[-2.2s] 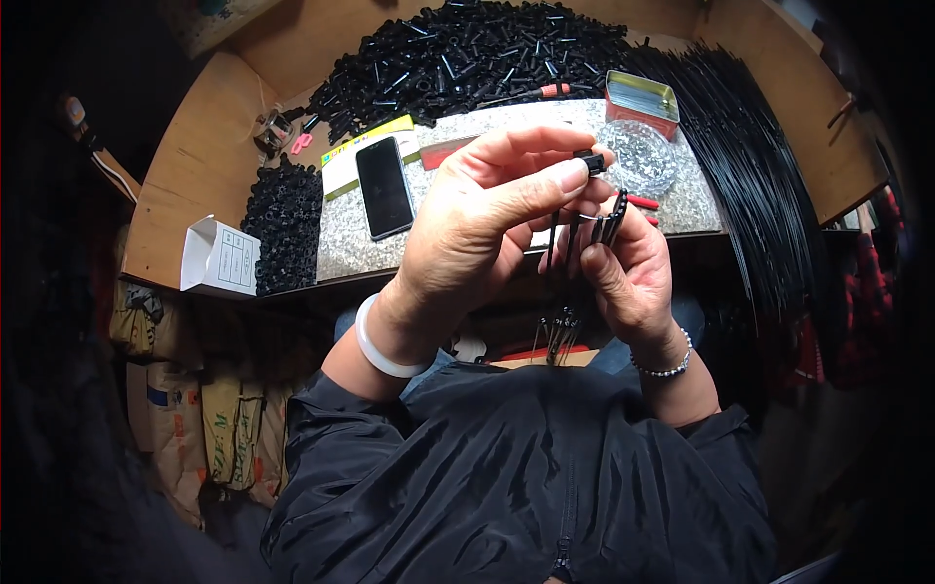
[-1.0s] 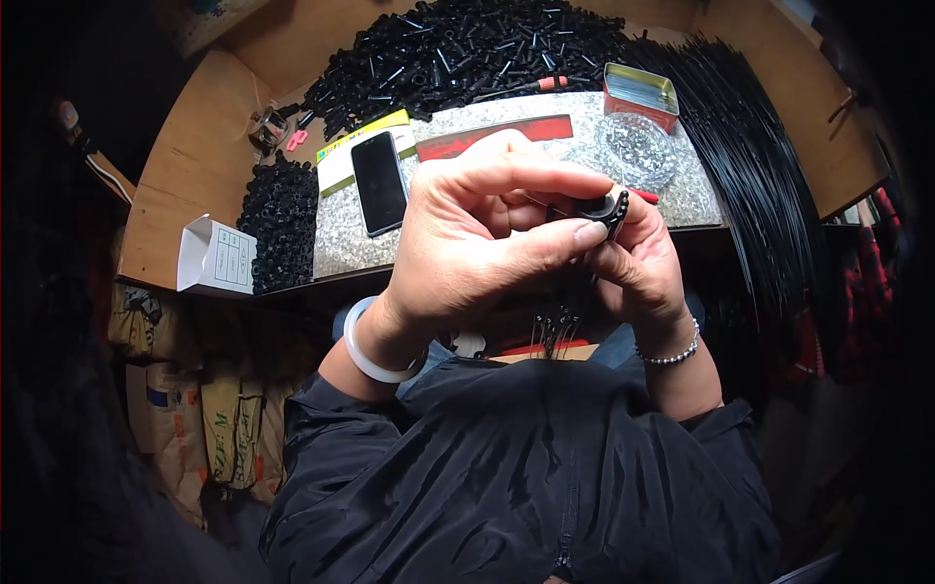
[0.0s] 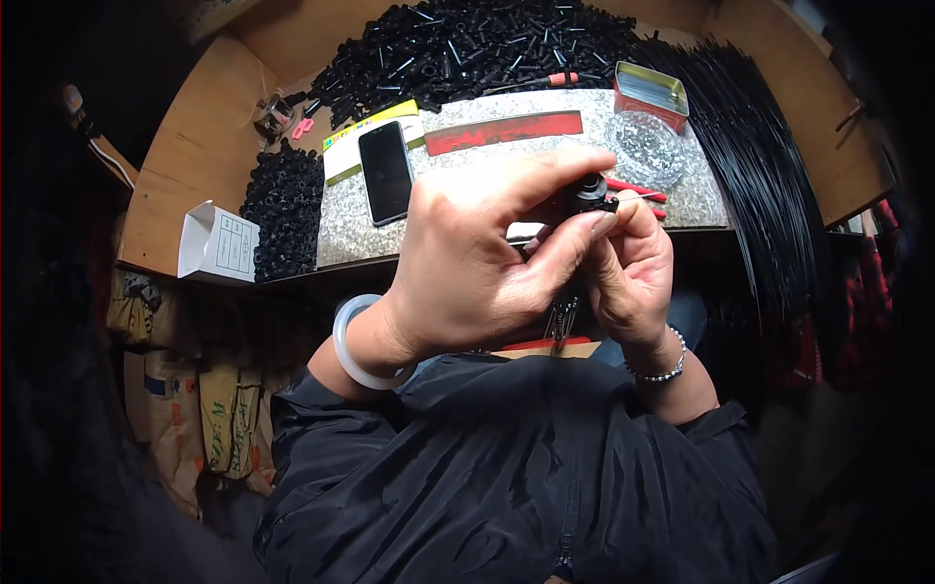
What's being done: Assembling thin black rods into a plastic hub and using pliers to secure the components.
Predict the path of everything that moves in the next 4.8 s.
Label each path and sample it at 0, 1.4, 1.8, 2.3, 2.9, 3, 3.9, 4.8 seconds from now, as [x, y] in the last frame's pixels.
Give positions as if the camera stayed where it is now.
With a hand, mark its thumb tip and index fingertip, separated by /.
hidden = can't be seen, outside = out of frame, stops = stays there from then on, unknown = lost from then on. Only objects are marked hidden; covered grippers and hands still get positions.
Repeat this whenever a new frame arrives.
black plastic hub: [589, 190] [520, 242] [437, 232] [453, 208] [459, 203] [467, 214] [489, 232] [502, 230]
bundle of thin black rods: [567, 292] [515, 272] [444, 258] [455, 233] [462, 225] [467, 237] [487, 254] [501, 254]
red-handled pliers: [634, 193] [634, 193] [583, 186] [603, 180] [570, 223] [576, 252] [578, 303] [584, 268]
left hand: [583, 220]/[598, 162] [552, 215]/[572, 196] [476, 200]/[503, 194] [480, 185]/[504, 182] [486, 182]/[510, 175] [494, 189]/[521, 185] [519, 205]/[546, 194] [528, 210]/[548, 201]
right hand: [582, 243]/[591, 228] [546, 262]/[562, 208] [609, 207]/[620, 194] [623, 224]/[633, 212] [619, 258]/[649, 248] [620, 304]/[649, 290] [638, 422]/[588, 365] [610, 312]/[608, 321]

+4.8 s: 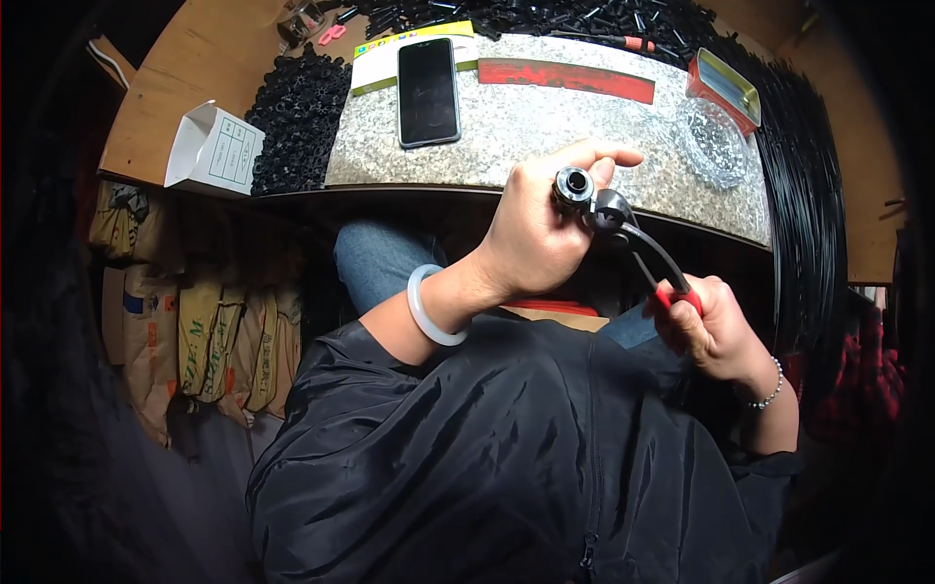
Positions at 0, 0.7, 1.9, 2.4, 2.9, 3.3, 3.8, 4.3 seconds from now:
black plastic hub: [573, 185] [569, 178] [619, 211] [612, 212] [588, 172] [554, 136] [573, 139] [593, 127]
bundle of thin black rods: [565, 213] [554, 211] [600, 238] [597, 240] [579, 208] [558, 172] [568, 173] [582, 163]
red-handled pliers: [646, 253] [708, 134] [691, 376] [665, 395] [732, 85] [669, 227] [680, 221] [705, 218]
left hand: [610, 172]/[631, 169] [618, 161]/[639, 155] [693, 231]/[681, 165] [693, 256]/[678, 165] [645, 157]/[661, 136] [614, 111]/[641, 104] [629, 115]/[655, 123] [651, 117]/[675, 133]
right hand: [661, 307]/[650, 313] [723, 164]/[739, 166] [621, 246]/[657, 232] [600, 247]/[648, 235] [662, 189]/[650, 96] [693, 304]/[660, 244] [701, 290]/[714, 320] [726, 256]/[740, 278]

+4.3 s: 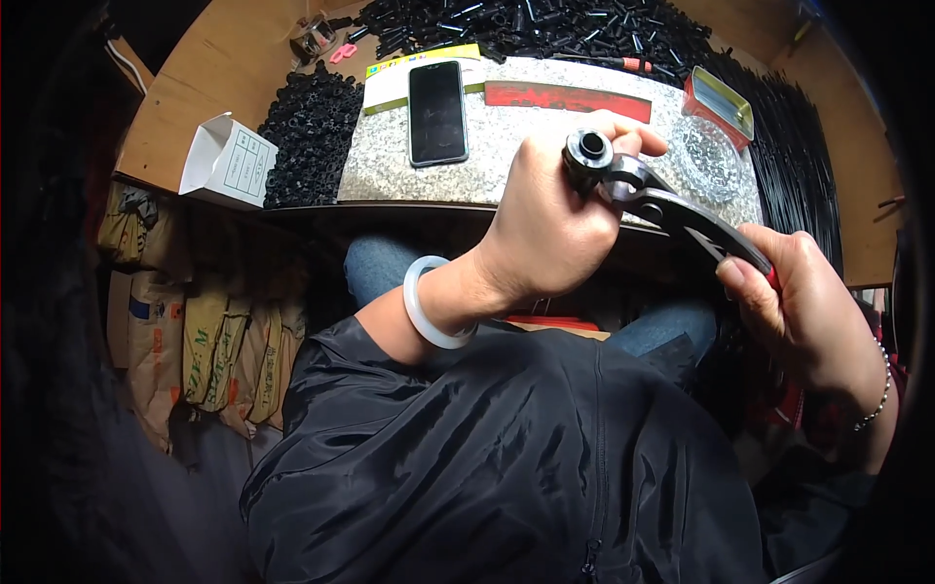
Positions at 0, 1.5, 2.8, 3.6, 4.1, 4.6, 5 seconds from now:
bundle of thin black rods: [580, 182] [388, 362] hidden hidden hidden hidden hidden
red-handled pliers: [694, 229] [654, 184] [670, 198] stops
bundle of thin black rods: hidden hidden hidden [829, 181] [887, 196] [780, 79] [741, 68]
left hand: [640, 140]/[663, 152] [375, 379]/[341, 364] [537, 265]/[532, 267] [551, 267]/[546, 268] [588, 273]/[587, 269] [790, 155]/outside [666, 55]/outside
right hand: [712, 263]/[728, 283] [679, 207]/[684, 188] [787, 210]/[795, 209] [847, 220]/[851, 239] [893, 245]/[893, 272] [839, 220]/[833, 244] [809, 192]/[794, 198]

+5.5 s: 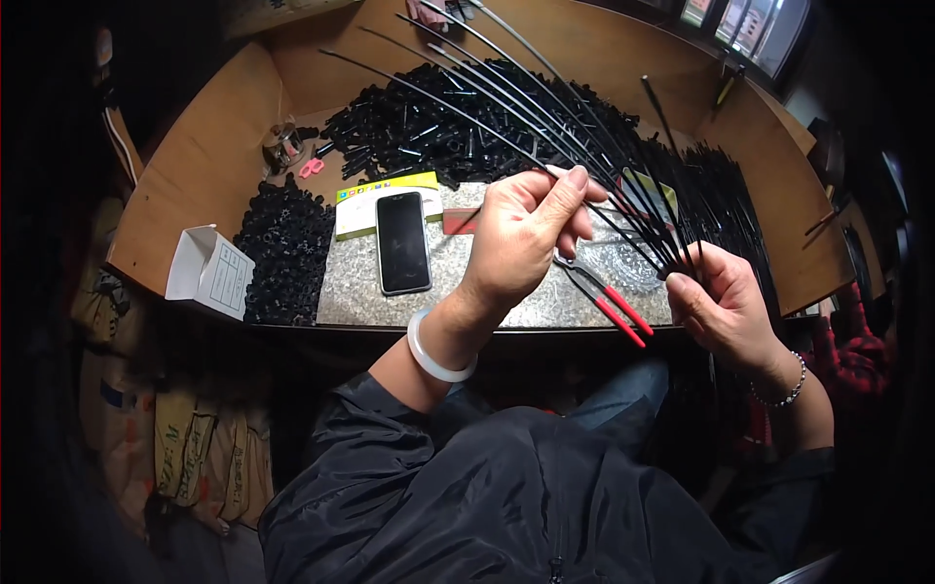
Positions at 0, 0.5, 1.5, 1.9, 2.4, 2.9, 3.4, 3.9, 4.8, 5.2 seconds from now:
bundle of thin black rods: [592, 182] [552, 200] [497, 231] [515, 231] [551, 241] [535, 244] [553, 229] [592, 229] [550, 280] [541, 309]
single thin black rod: hidden hidden hidden hidden hidden hidden [738, 232] [609, 194] hidden hidden
left hand: [579, 169]/[601, 202] [595, 295]/[545, 138] [505, 213]/[529, 195] [534, 205]/[549, 165] [589, 237]/[598, 187] [550, 203]/[569, 192] [581, 219]/[589, 174] [620, 224]/[632, 198] [512, 177]/[510, 170] [562, 327]/[571, 312]
right hand: [672, 281]/[666, 280] [652, 276]/[637, 301] [648, 329]/[671, 351] [762, 259]/[740, 271] [634, 291]/[605, 308] [697, 272]/[705, 274] [747, 265]/[740, 269] [662, 316]/[649, 319] [578, 354]/[571, 356] [556, 354]/[555, 351]

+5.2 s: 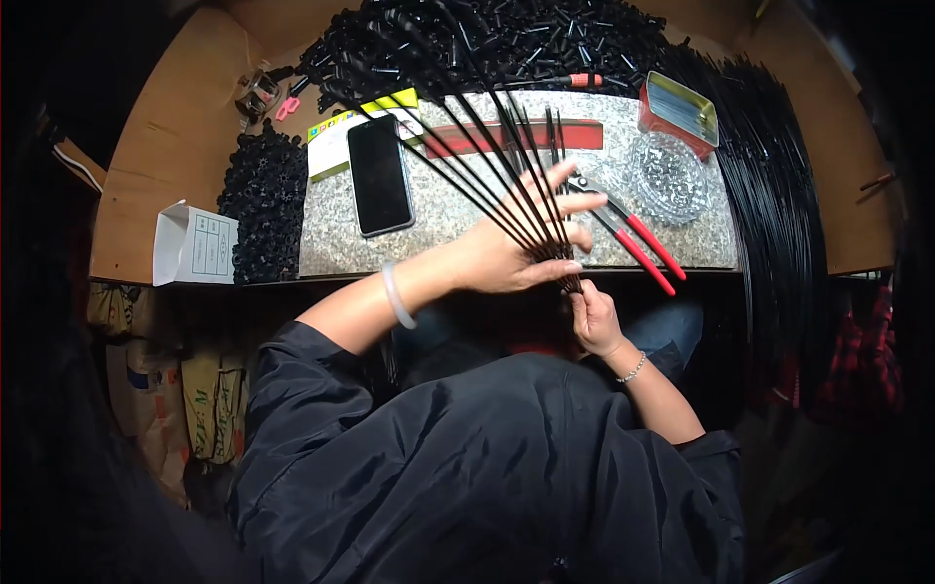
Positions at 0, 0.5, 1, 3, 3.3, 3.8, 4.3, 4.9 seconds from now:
bundle of thin black rods: [548, 241] [542, 262] stops
left hand: [569, 270]/[580, 251] [542, 283]/[591, 276] [544, 281]/[596, 283] [547, 282]/[596, 281] [547, 282]/[596, 281] [542, 287]/[597, 279] stops
right hand: [570, 292]/[570, 288] [692, 147]/[696, 142] [672, 114]/[676, 110] [554, 113]/[558, 115] [550, 111]/[552, 110] [565, 103]/[569, 105] [566, 109]/[572, 117] [553, 110]/[556, 114]

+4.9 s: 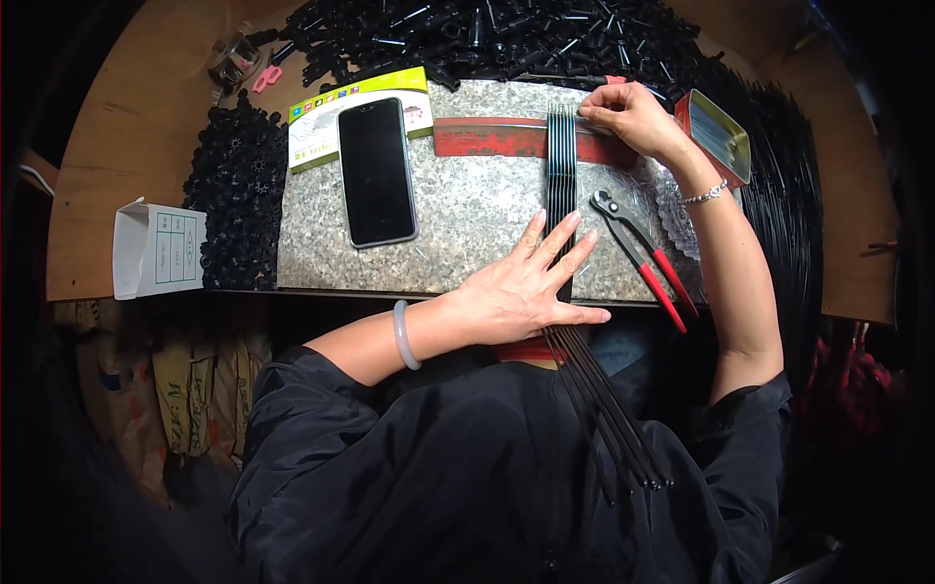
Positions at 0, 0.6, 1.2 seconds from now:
bundle of thin black rods: [562, 285] [562, 282] [583, 304]
left hand: [553, 313]/[614, 312] [540, 324]/[615, 313] [647, 417]/[700, 382]
right hand: [584, 112]/[584, 116] [611, 65]/[605, 46] [710, 122]/[716, 121]

